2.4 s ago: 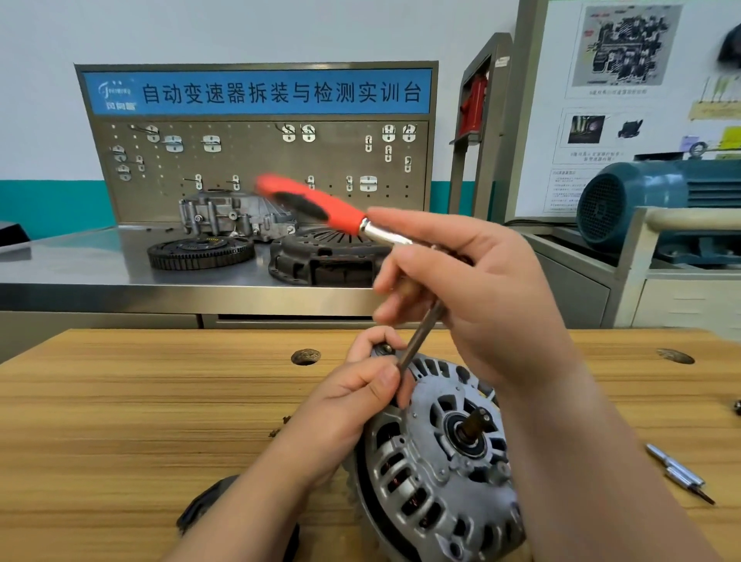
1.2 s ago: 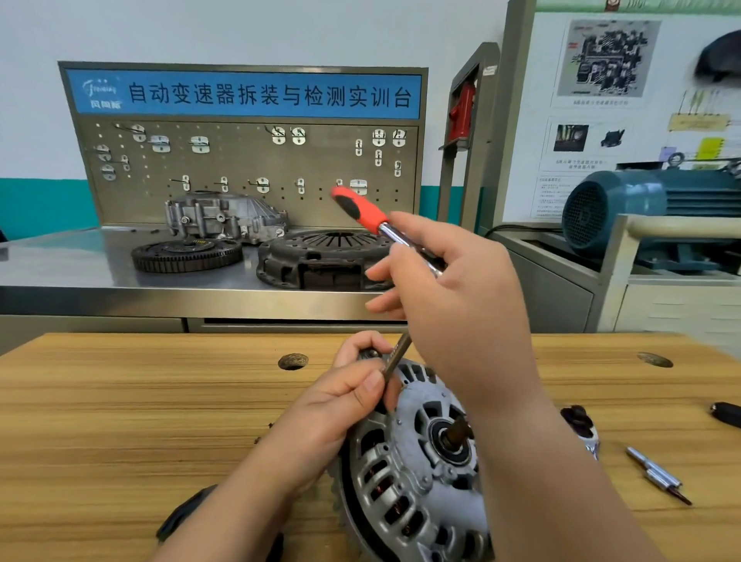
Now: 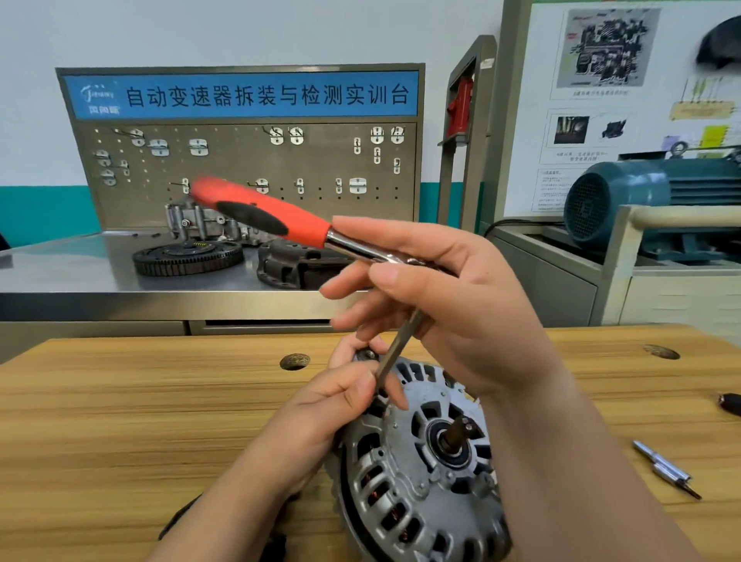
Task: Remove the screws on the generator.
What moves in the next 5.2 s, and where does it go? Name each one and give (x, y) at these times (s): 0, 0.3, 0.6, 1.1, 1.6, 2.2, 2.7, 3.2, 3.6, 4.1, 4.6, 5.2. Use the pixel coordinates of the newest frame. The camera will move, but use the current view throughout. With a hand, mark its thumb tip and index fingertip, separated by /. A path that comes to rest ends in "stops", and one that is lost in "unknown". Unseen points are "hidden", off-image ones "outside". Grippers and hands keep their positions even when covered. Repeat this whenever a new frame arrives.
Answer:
red-handled ratchet wrench with extension bar: (342, 242) (377, 228) (356, 226) (372, 220) (418, 246) (472, 262) (399, 234) (419, 256) (458, 262) (441, 268) (383, 230) (423, 246)
left hand: (381, 375)/(398, 408) (389, 370)/(392, 407) (378, 361)/(402, 408) (381, 364)/(389, 408) (380, 360)/(386, 409) (380, 368)/(394, 403) (373, 360)/(384, 407) (418, 409)/(409, 371) (420, 402)/(420, 370) (393, 376)/(394, 409) (389, 373)/(400, 408) (388, 377)/(393, 411)
right hand: (368, 271)/(331, 227) (392, 253)/(388, 271) (322, 223)/(357, 273) (370, 237)/(338, 231) (393, 237)/(376, 192) (436, 227)/(446, 222) (369, 244)/(387, 217) (371, 234)/(392, 224) (416, 242)/(420, 230) (410, 246)/(427, 238) (379, 233)/(399, 214) (401, 242)/(418, 228)

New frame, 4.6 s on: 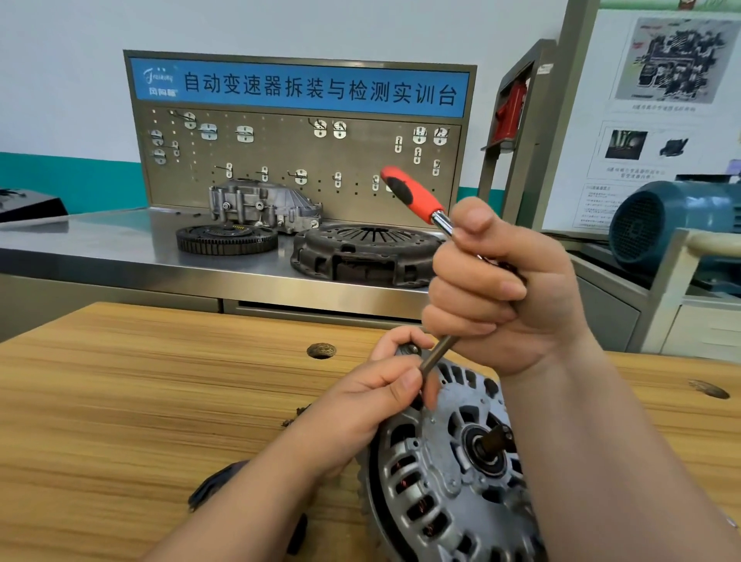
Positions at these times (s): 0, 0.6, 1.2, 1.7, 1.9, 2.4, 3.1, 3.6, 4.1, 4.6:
red-handled ratchet wrench with extension bar: (446, 226) (485, 246) (538, 284) (597, 350) (569, 318) (601, 355) (596, 326) (600, 335) (601, 326) (600, 325)
left hand: (434, 371)/(439, 408) (430, 375)/(431, 410) (432, 372)/(438, 400) (441, 388)/(441, 400) (446, 410)/(448, 354) (449, 417)/(464, 379) (426, 372)/(452, 399) (424, 368)/(446, 398) (425, 371)/(447, 399) (431, 373)/(446, 404)
right hand: (444, 228)/(471, 210) (463, 239)/(490, 226) (542, 290)/(516, 264) (563, 254)/(482, 244) (516, 245)/(483, 255) (527, 267)/(489, 267) (523, 246)/(488, 251) (514, 248)/(482, 259) (517, 245)/(478, 258) (536, 245)/(499, 248)

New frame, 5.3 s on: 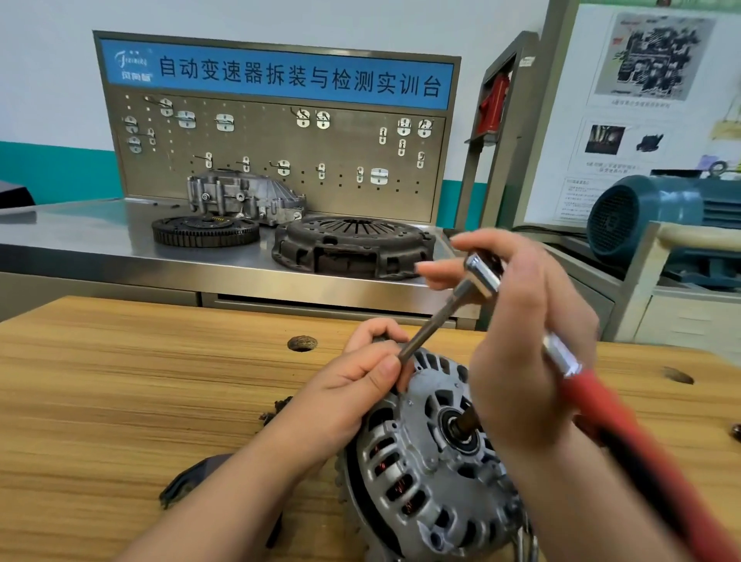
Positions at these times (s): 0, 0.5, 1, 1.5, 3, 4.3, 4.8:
red-handled ratchet wrench with extension bar: (553, 348) (548, 351) (540, 360) (546, 366) (555, 345) (562, 337) (561, 338)
left hand: (397, 364)/(401, 403) (403, 365)/(405, 401) (404, 365)/(413, 393) (405, 356)/(413, 394) stops
right hand: (501, 243)/(442, 247) (506, 250)/(444, 253) (508, 243)/(445, 248) (519, 244)/(456, 254) (521, 238)/(449, 243) (514, 236)/(447, 246) (516, 230)/(447, 239)

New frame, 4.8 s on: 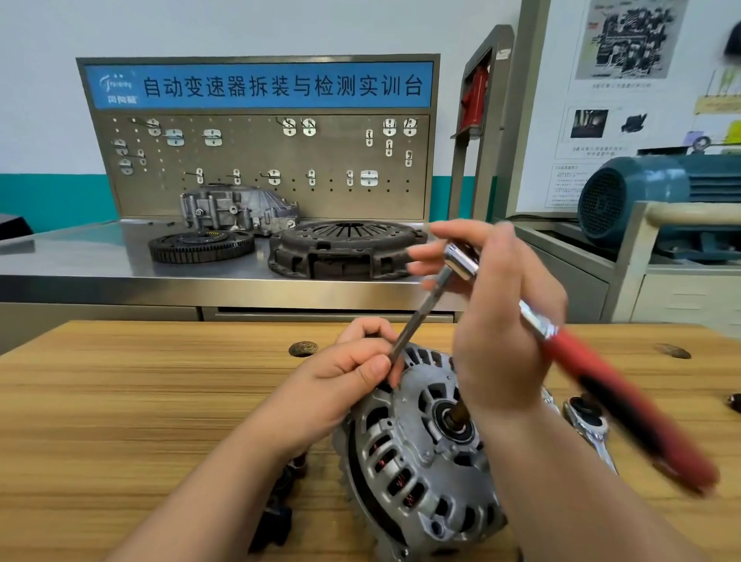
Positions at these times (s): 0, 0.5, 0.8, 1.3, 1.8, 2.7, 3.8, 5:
red-handled ratchet wrench with extension bar: (535, 322) (528, 334) (499, 263) (509, 268) (536, 283) (533, 308) (495, 270) (531, 289)
left hand: (395, 361)/(401, 392) (398, 364)/(399, 395) (396, 358)/(417, 385) (402, 361)/(410, 390) (404, 362)/(400, 395) (407, 365)/(405, 396) (396, 363)/(411, 395) (396, 361)/(418, 389)
right hand: (484, 224)/(420, 238) (485, 228)/(421, 240) (444, 212)/(421, 231) (464, 213)/(419, 235) (468, 212)/(410, 238) (493, 229)/(479, 247) (391, 272)/(452, 291) (444, 298)/(453, 291)

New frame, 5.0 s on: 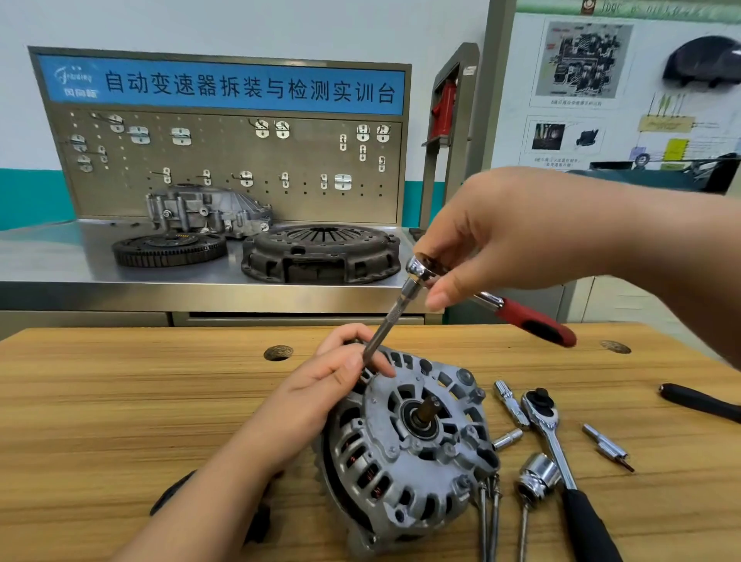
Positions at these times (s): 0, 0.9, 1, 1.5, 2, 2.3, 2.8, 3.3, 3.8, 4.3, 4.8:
red-handled ratchet wrench with extension bar: (486, 299) (477, 334) (492, 306) (478, 287) (495, 308) (492, 309) (490, 319) (472, 327) (450, 259) (445, 257) (439, 254)
left hand: (370, 364)/(390, 389) (370, 366)/(382, 392) (368, 366)/(385, 390) (367, 363)/(388, 385) (371, 362)/(393, 376) (376, 354)/(395, 364) (380, 354)/(387, 380) (374, 358)/(389, 382) (370, 358)/(398, 370) (370, 355)/(396, 369) (368, 357)/(388, 378)
right hand: (412, 308)/(419, 301) (403, 318)/(441, 313) (412, 322)/(434, 305) (409, 305)/(411, 285) (411, 315)/(439, 296) (398, 292)/(432, 299) (392, 291)/(440, 298) (397, 302)/(447, 300) (403, 307)/(426, 287) (403, 304)/(409, 286) (391, 302)/(407, 285)

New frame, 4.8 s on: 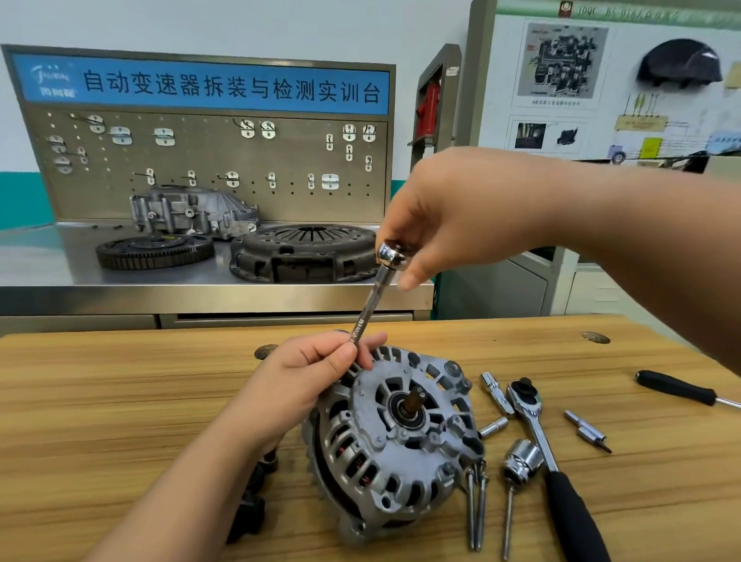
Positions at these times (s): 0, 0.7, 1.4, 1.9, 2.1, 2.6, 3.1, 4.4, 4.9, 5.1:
red-handled ratchet wrench with extension bar: (423, 248) (437, 252) (431, 254) (475, 302) (425, 246) (466, 302) (446, 268) (473, 305) (432, 251) (465, 285)
left hand: (357, 348)/(377, 368) (358, 351)/(380, 364) (358, 346)/(383, 358) (365, 348)/(386, 361) (357, 343)/(380, 362) (358, 350)/(374, 372) (358, 350)/(376, 366) (364, 344)/(388, 354) (357, 342)/(385, 353) (360, 350)/(378, 369)
right hand: (377, 294)/(393, 278) (389, 294)/(405, 275) (381, 291)/(391, 272) (380, 289)/(425, 283) (378, 290)/(407, 274) (364, 291)/(418, 286) (376, 292)/(388, 274) (375, 297)/(434, 282) (385, 293)/(400, 272) (357, 277)/(419, 277)

